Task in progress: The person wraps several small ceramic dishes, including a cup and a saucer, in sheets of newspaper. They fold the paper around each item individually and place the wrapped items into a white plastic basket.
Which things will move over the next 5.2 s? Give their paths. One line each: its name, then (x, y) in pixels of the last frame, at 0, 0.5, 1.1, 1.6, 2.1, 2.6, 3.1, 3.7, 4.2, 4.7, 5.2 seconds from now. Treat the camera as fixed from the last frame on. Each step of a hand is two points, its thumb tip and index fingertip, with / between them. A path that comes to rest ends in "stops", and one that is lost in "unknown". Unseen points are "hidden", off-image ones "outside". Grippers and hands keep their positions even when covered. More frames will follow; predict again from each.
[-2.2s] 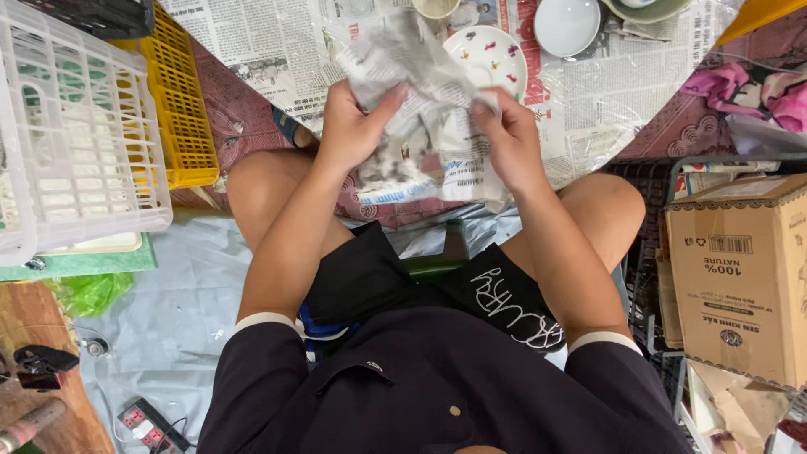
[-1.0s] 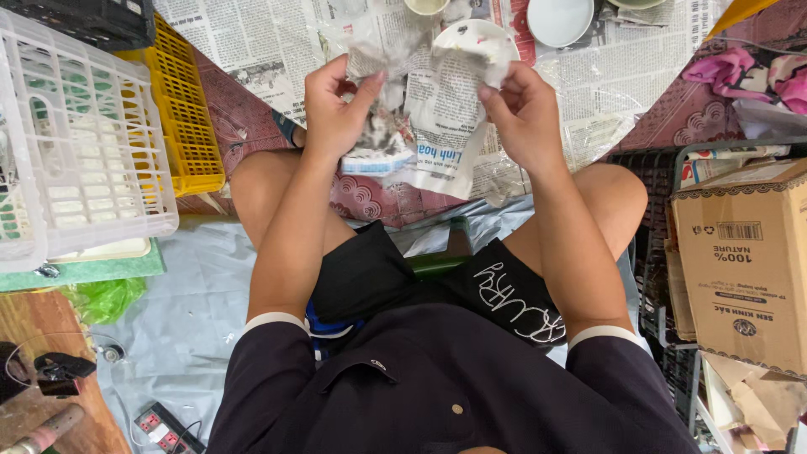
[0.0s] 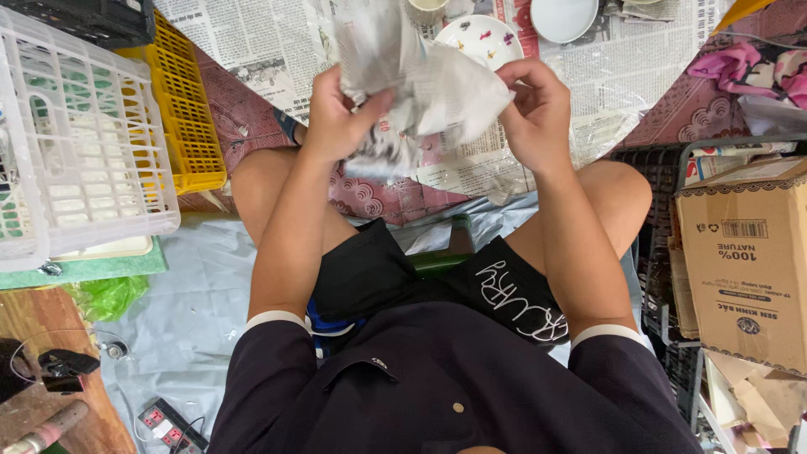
newspaper sheet with blue headline: (416, 88) (453, 126) (451, 138) (451, 142) (440, 157) (455, 156) (458, 146) (440, 135) (447, 102) (448, 92) (447, 127)
left hand: (390, 97)/(387, 73) (365, 124)/(396, 112) (435, 149)/(417, 76) (441, 139)/(418, 123) (444, 129)/(435, 119) (447, 132)/(437, 127) (438, 139)/(422, 134) (424, 119)/(419, 111) (418, 95)/(417, 84) (421, 106)/(418, 90) (406, 109)/(418, 97)
right hand: (489, 94)/(497, 80) (524, 80)/(510, 82) (488, 140)/(494, 97) (474, 121)/(489, 98) (467, 116)/(474, 108) (483, 106)/(474, 101) (510, 91)/(500, 88) (462, 130)/(466, 121) (457, 120)/(502, 50) (476, 106)/(478, 92) (480, 110)/(479, 92)

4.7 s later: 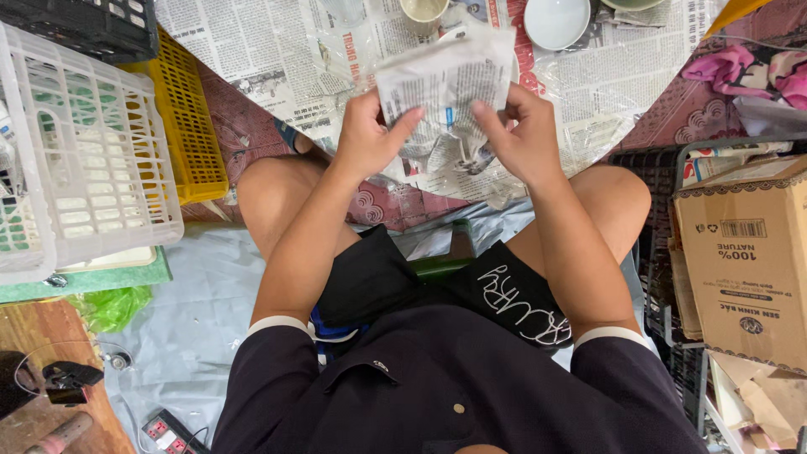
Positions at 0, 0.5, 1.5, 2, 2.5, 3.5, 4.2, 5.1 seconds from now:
newspaper sheet with blue headline: (445, 98) (445, 133) (434, 143) (436, 119) (434, 124) (435, 133) (432, 132) (428, 126)
left hand: (419, 113)/(415, 98) (404, 116)/(415, 104) (424, 130)/(422, 123) (427, 113)/(418, 97) (424, 114)/(425, 105) (403, 131)/(421, 138) (427, 118)/(427, 102) (414, 139)/(420, 130)
right hand: (472, 111)/(474, 98) (477, 115)/(476, 98) (476, 119)/(494, 66) (450, 122)/(450, 100) (456, 124)/(456, 104) (459, 132)/(456, 123) (448, 130)/(448, 116) (461, 144)/(448, 110)

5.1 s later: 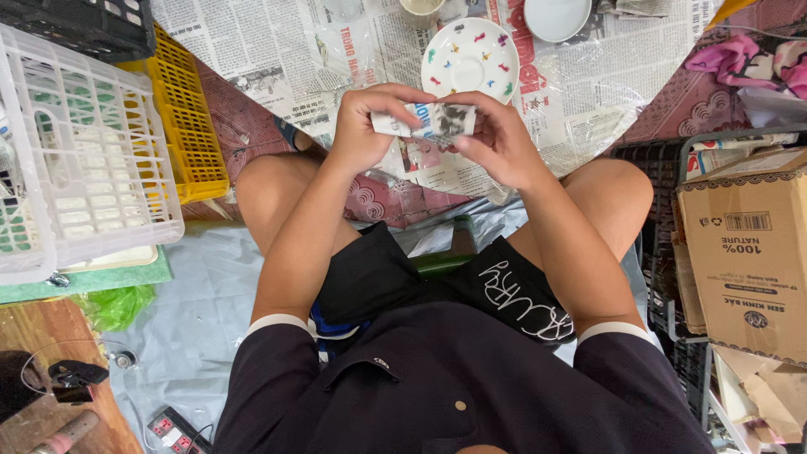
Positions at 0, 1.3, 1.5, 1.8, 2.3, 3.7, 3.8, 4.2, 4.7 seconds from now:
newspaper sheet with blue headline: (426, 121) (438, 130) (441, 139) (435, 150) (438, 136) (455, 138) (454, 140) (459, 142) (451, 138)
left hand: (413, 135)/(419, 125) (432, 135)/(436, 125) (438, 147)/(440, 132) (441, 149)/(434, 143) (448, 150)/(433, 147) (444, 147)/(446, 172) (435, 141)/(447, 164) (438, 159)/(442, 140) (430, 148)/(438, 136)
right hand: (460, 139)/(447, 104) (471, 102)/(459, 104) (458, 115)/(452, 112) (447, 126)/(441, 120) (460, 116)/(470, 126) (487, 94)/(489, 125) (494, 89)/(491, 123) (488, 91)/(468, 126) (461, 102)/(455, 122)

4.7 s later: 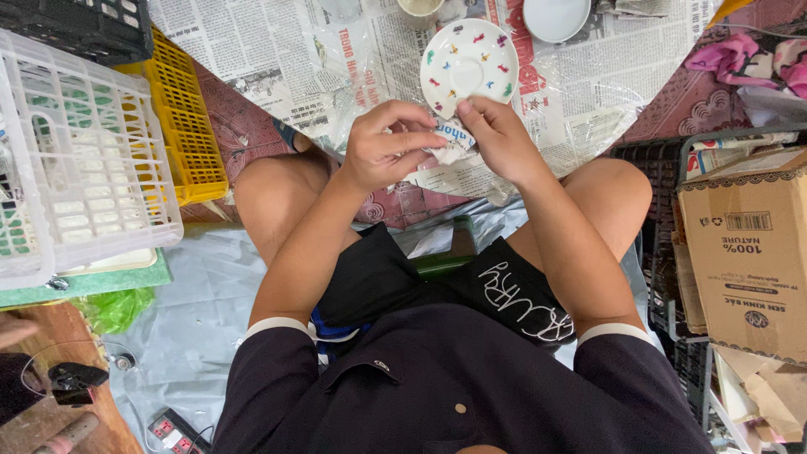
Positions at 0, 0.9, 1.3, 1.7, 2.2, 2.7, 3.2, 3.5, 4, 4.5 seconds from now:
newspaper sheet with blue headline: (451, 140) (443, 150) (439, 149) (430, 132) (424, 133) (425, 136) (427, 138) (427, 149) (418, 132) (39, 246)
left hand: (431, 150)/(439, 138) (442, 141)/(431, 133) (438, 132)/(437, 130) (418, 110)/(415, 109) (412, 111)/(407, 111) (421, 119)/(401, 126) (423, 118)/(396, 127) (424, 123)/(405, 132) (379, 131)/(362, 135) outside
right hand: (462, 104)/(455, 123) (444, 123)/(448, 117) (446, 120)/(451, 115) (436, 133)/(448, 138) (431, 144)/(432, 143) (424, 158)/(424, 169) (427, 169)/(424, 168) (431, 164)/(442, 176) (439, 154)/(429, 155) (348, 282)/(323, 265)

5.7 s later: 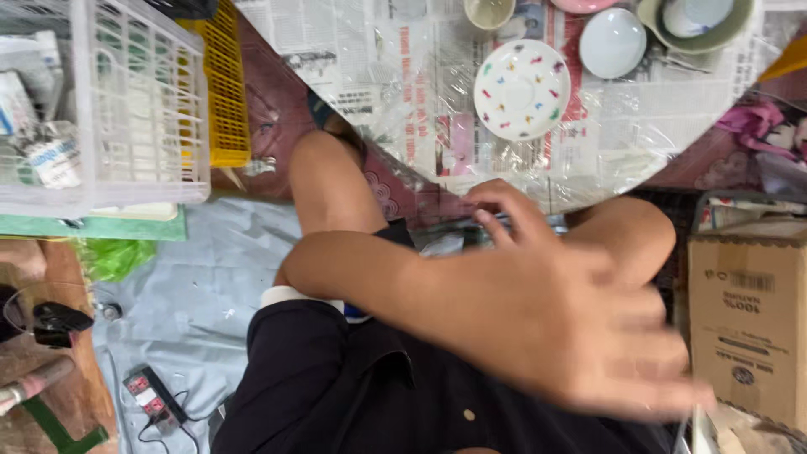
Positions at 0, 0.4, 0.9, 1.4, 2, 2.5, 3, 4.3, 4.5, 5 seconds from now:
crumpled newspaper sheet with red and yellow print: outside outside outside outside outside (478, 117) (487, 107) (463, 95) (463, 87) (442, 93)
left hand: (616, 360)/(681, 380) (479, 78)/(497, 38) (476, 77)/(494, 46) (469, 73)/(486, 36) (417, 25)/outside (459, 104)/(478, 84) (465, 101)/(479, 69) (380, 45)/(449, 38) (357, 32)/(441, 28) (340, 38)/(410, 11)
right hand: (475, 215)/(469, 200) (516, 100)/(507, 73) outside outside (487, 28)/outside (472, 152)/(495, 120) (481, 145)/(498, 125) (517, 147)/(529, 129) (524, 133)/(542, 117) (581, 112)/(572, 72)

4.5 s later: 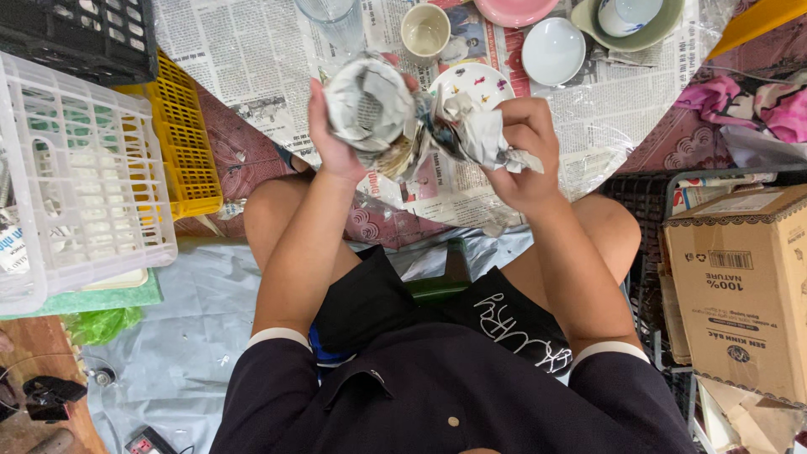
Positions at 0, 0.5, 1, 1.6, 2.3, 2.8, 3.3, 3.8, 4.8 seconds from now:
crumpled newspaper sheet with red and yellow print: (403, 120) (390, 125) (415, 142) (432, 187) (423, 159) (451, 208) (457, 218) (443, 208) (474, 151)
small orange-brown cup with white inside: hidden hidden (430, 127) (450, 163) (520, 190) (582, 53) (562, 41) stops
left hand: (306, 78)/(384, 65) (292, 84)/(354, 53) (372, 100)/(427, 87) (423, 117)/(449, 129) (409, 93)/(421, 102) (460, 137)/(468, 142) (467, 141)/(473, 160) (436, 126)/(451, 129) (452, 129)/(442, 80)
right hand: (477, 152)/(489, 137) (530, 126)/(512, 91) (437, 175)/(428, 156) (446, 225)/(447, 200) (564, 206)/(559, 188) (560, 79)/(576, 75) (541, 67)/(552, 62) (539, 67)/(566, 37) (523, 108)/(518, 111)

